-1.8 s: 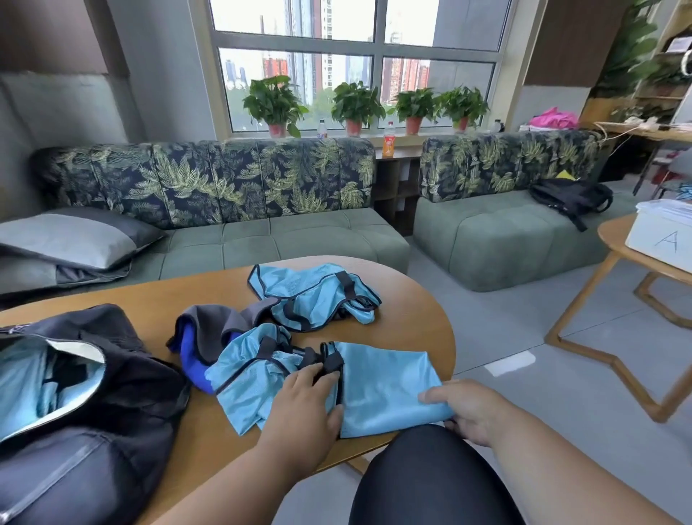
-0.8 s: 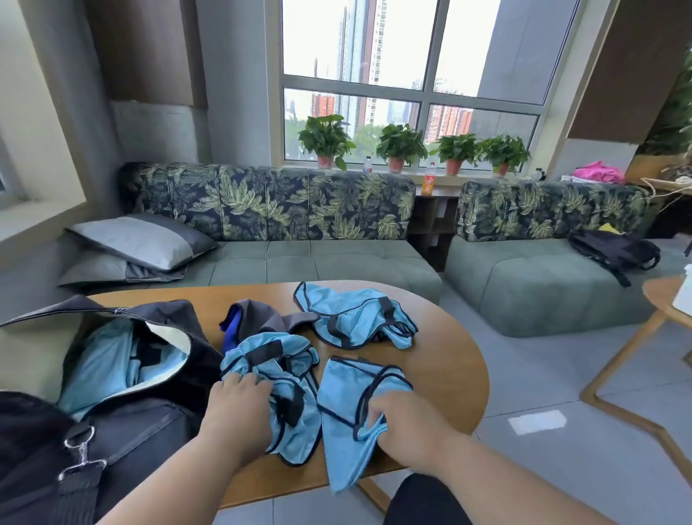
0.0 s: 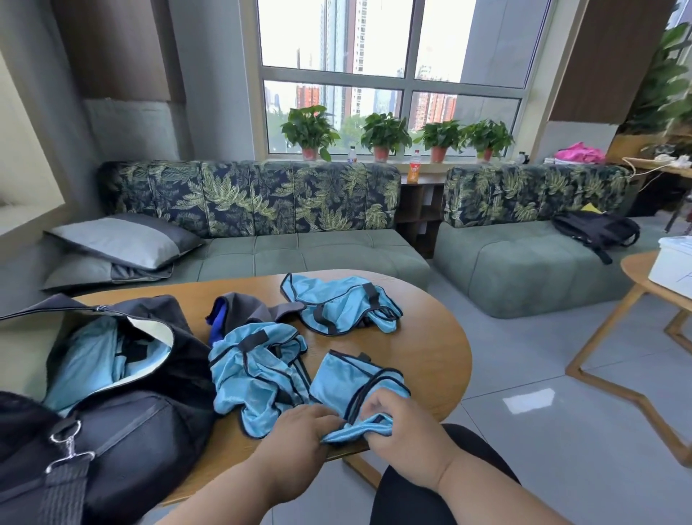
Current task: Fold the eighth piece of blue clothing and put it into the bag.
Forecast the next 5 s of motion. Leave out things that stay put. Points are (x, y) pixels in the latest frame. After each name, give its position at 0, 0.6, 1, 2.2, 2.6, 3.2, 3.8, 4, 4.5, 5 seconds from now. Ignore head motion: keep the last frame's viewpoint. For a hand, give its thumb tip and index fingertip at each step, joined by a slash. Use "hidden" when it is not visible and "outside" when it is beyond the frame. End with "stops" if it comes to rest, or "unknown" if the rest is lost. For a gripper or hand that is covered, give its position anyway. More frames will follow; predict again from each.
light blue vest with black trim: (355, 392) (362, 389) (364, 383) (231, 395) (121, 404) (69, 402) (130, 332) (141, 334) (124, 328) (122, 350)
black duffel bag: (103, 406) (103, 406) (103, 406) (103, 406) (103, 406) (138, 428) (131, 396) (120, 398) (107, 395) (78, 408)
left hand: (333, 437)/(349, 428) (332, 367)/(329, 371) (348, 359)/(322, 352) (223, 360)/(196, 321) (155, 378)/(173, 371) (82, 386)/(89, 395) (143, 328)/(144, 334) (150, 321)/(133, 318) (177, 341)/(174, 321) (120, 333)/(130, 329)
right hand: (369, 433)/(368, 422) (384, 378)/(383, 382) (389, 372)/(388, 377) (246, 403)/(245, 384) (150, 403)/(156, 381) (145, 332)/(178, 347) (141, 294)/(163, 301) (148, 309)/(173, 313) (148, 320)/(179, 336) (275, 345)/(285, 365)

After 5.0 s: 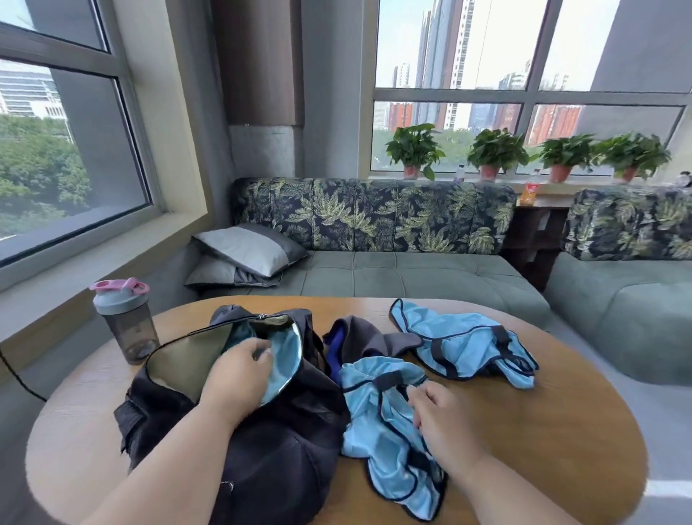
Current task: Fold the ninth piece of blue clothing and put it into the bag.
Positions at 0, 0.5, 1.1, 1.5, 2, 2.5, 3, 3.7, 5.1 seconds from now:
light blue vest with black trim: (389, 428) (389, 428) (409, 436) (418, 432) (429, 441) (446, 435) (446, 431) (471, 424) (460, 418)
left hand: (266, 350)/(272, 345) (409, 442)/(389, 401) (392, 439)/(392, 430) (376, 431)/(373, 402) (401, 415)/(391, 417) (402, 430)/(396, 416) (370, 403)/(383, 397) (397, 437)/(392, 404) (394, 434)/(392, 413)
right hand: (409, 389)/(421, 416) (457, 437)/(467, 463) (447, 466)/(457, 475) (498, 447)/(503, 455) (470, 437)/(466, 436) (542, 420)/(534, 402) (487, 417)/(484, 369) (499, 394)/(479, 380) (507, 375)/(500, 358)

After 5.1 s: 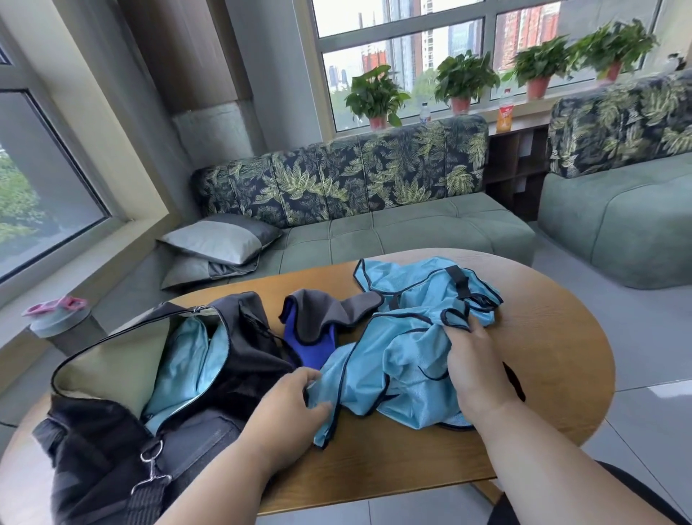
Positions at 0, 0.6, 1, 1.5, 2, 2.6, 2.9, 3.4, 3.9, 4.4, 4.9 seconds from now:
light blue vest with black trim: (402, 370) (402, 380) (403, 388) (399, 392) (414, 385) (373, 396) (367, 393) (348, 412) (340, 438) (337, 474) (338, 497)
left hand: (332, 400)/(330, 379) (330, 368)/(331, 355) (349, 365)/(341, 376) (342, 358)/(328, 370) (359, 374)/(355, 364) (319, 334)/(316, 301) (314, 343)/(312, 316) (303, 358)/(299, 340) (295, 371)/(295, 352) (304, 403)/(289, 383) (317, 414)/(299, 398)
right hand: (441, 317)/(432, 301) (405, 356)/(380, 335) (370, 387)/(354, 357) (369, 373)/(383, 383) (368, 409)/(343, 412) (354, 405)/(350, 402) (319, 436)/(349, 333) (301, 445)/(339, 410) (345, 391)/(350, 415) (374, 382)/(343, 381) (316, 376)/(375, 434)

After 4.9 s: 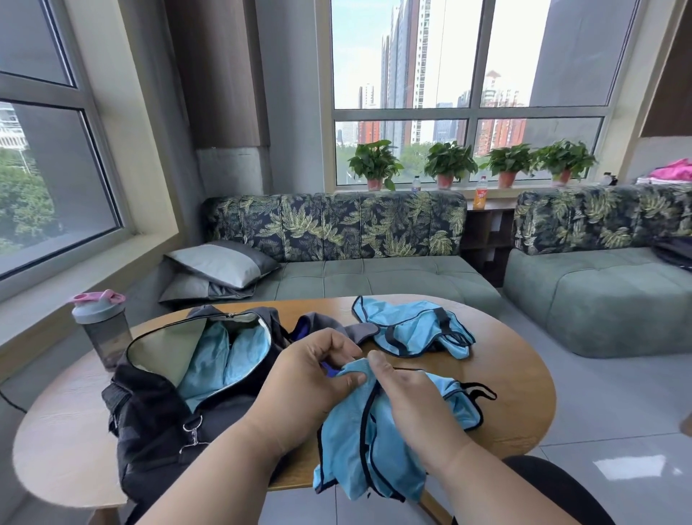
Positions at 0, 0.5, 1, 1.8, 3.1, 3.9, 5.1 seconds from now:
light blue vest with black trim: (378, 428) (374, 419) (375, 414) (375, 408) (372, 400) (391, 413) (382, 414)
left hand: (366, 376)/(359, 361) (335, 338)/(346, 383) (344, 342)/(364, 375) (351, 344)/(380, 362) (348, 344)/(356, 335) (367, 370)/(373, 364) (354, 362)/(353, 360)
right hand: (371, 347)/(397, 398) (370, 351)/(359, 354) (371, 353)/(360, 339) (372, 363)/(358, 338) (378, 352)/(376, 354) (394, 348)/(395, 361) (384, 360)/(390, 358)

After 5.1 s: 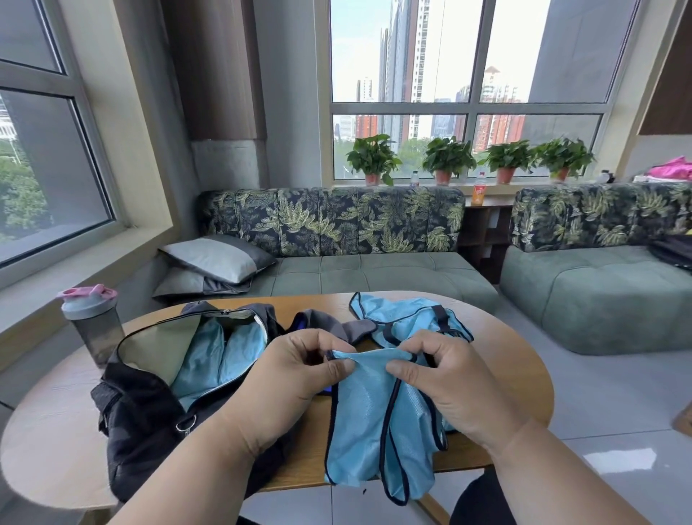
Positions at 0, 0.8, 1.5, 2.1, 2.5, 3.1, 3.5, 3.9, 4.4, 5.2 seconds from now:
light blue vest with black trim: (382, 417) (384, 418) (388, 422) (384, 413) (385, 421) (381, 422) (392, 426) (392, 434) (390, 438) (354, 401)
left hand: (353, 363)/(352, 360) (338, 347)/(339, 346) (370, 364)/(371, 361) (362, 356)/(360, 354) (372, 370)/(371, 368) (360, 356)/(357, 361) (368, 370)/(369, 372) (376, 360)/(378, 355) (378, 363)/(374, 362) (342, 307)/(345, 307)
right hand: (385, 361)/(390, 358) (433, 358)/(445, 333) (404, 356)/(398, 330) (405, 345)/(406, 349) (398, 361)/(401, 365) (399, 380)/(392, 353) (425, 344)/(410, 346) (396, 352)/(391, 357) (374, 355)/(389, 332) (369, 399)/(356, 383)

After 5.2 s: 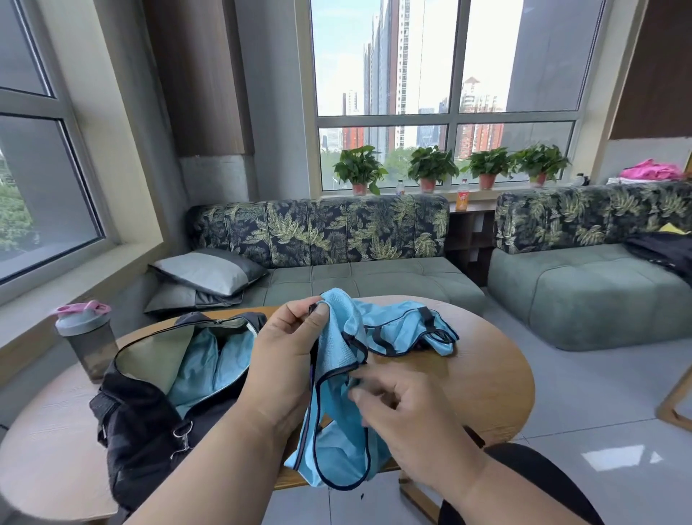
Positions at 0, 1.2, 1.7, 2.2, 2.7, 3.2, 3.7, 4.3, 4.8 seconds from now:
light blue vest with black trim: (339, 392) (369, 400) (368, 405) (351, 408) (344, 399) (328, 388) (367, 300) (356, 365) (357, 383)
left hand: (326, 307)/(329, 307) (333, 305)/(321, 321) (350, 319)/(344, 299) (331, 311)/(339, 318) (319, 300)/(322, 307) (278, 280)/(291, 286) (273, 180)/(295, 190) (337, 230)/(349, 263) (332, 265)/(350, 291)
right hand: (354, 390)/(342, 376) (386, 318)/(379, 327) (385, 315)/(375, 335) (363, 381)/(368, 373) (371, 399)/(367, 398) (369, 440)/(385, 421) (435, 267)/(433, 276) (359, 308)/(369, 307) (359, 291)/(367, 300)

